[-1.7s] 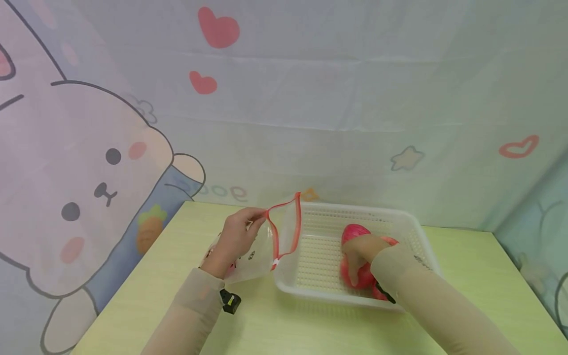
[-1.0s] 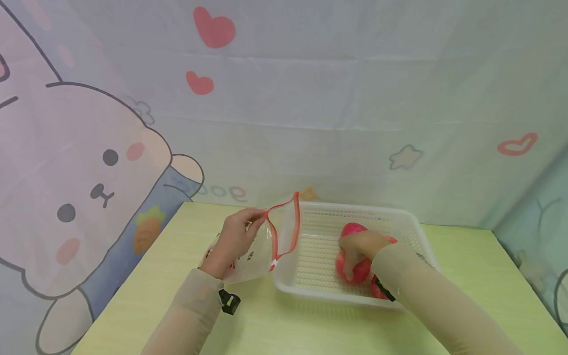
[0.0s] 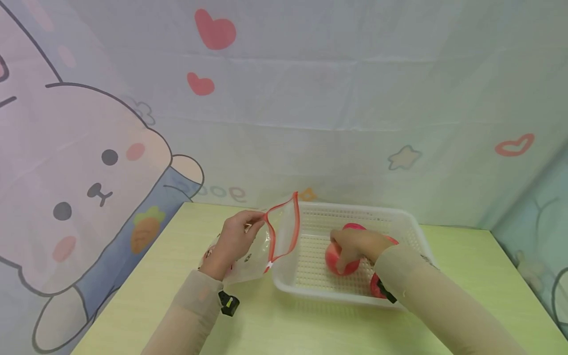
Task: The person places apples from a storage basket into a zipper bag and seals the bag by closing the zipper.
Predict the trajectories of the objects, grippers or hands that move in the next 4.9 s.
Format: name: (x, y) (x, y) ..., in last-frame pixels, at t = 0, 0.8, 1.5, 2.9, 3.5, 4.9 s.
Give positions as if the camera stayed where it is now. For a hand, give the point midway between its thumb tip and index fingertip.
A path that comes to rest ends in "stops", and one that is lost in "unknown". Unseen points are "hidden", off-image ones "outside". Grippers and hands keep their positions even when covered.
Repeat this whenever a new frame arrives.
red apple: hidden (339, 254) (330, 246) (318, 238) (311, 233) (290, 234)

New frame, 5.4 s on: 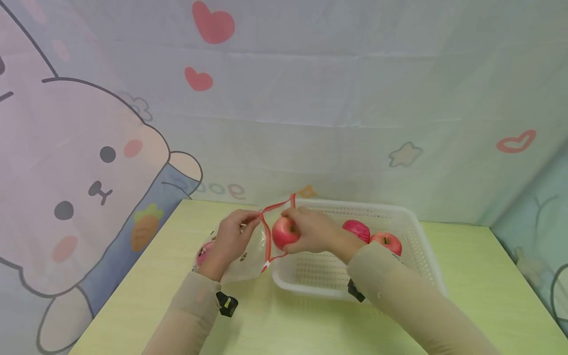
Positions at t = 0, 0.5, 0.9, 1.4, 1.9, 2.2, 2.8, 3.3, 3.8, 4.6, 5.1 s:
red apple: (287, 233) (285, 233) (283, 230) (281, 228) (280, 227) (280, 227) (278, 225) (256, 243) (242, 245) (245, 246) (250, 252)
right hand: (281, 228) (280, 228) (281, 225) (279, 224) (279, 225) (279, 225) (279, 223) (281, 220) (286, 220) (296, 221) (303, 221)

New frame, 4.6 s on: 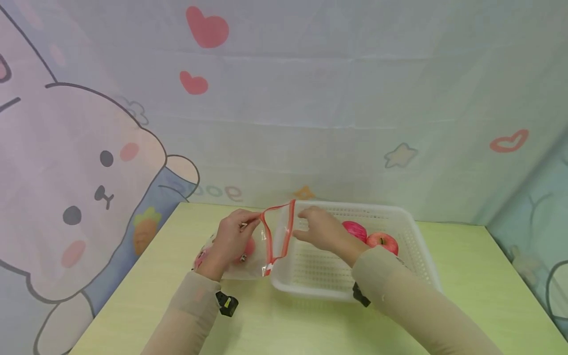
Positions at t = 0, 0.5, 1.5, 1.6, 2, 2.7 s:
right hand: (293, 223) (300, 222) (314, 218) (315, 218) (318, 217) (323, 219)

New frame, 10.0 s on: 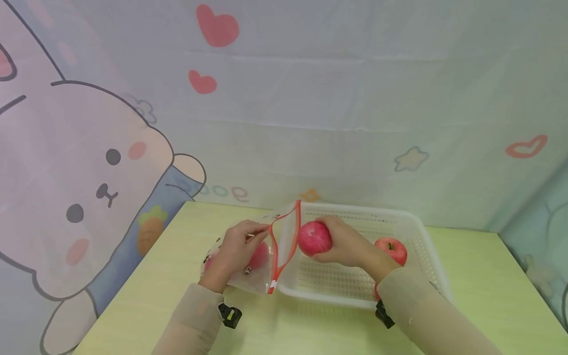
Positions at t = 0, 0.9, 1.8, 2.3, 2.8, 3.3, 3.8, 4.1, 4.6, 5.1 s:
pinkish-red streaked apple: (314, 239) (303, 241) (294, 242) (291, 240) (287, 237) (286, 235) (283, 227) (280, 226) (276, 228) (268, 239)
left hand: (269, 228) (269, 229) (267, 226) (266, 225) (263, 221) stops
right hand: (310, 235) (299, 237) (292, 237) (289, 235) (288, 233) (288, 231) (290, 229) (289, 231) stops

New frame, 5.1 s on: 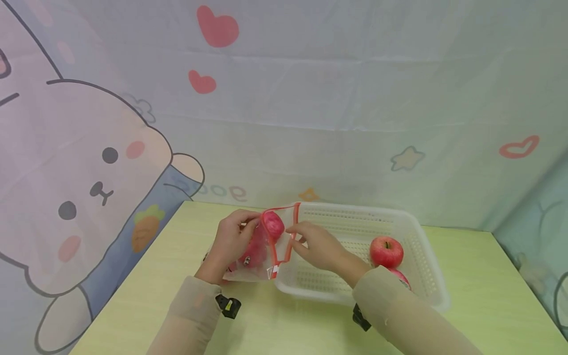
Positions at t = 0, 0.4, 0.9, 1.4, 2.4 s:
red apple: (248, 254) (244, 256) (238, 264) stops
pinkish-red streaked apple: (267, 238) (260, 247) (254, 252) stops
right hand: (286, 233) (290, 235) (296, 235) (301, 234) (310, 237)

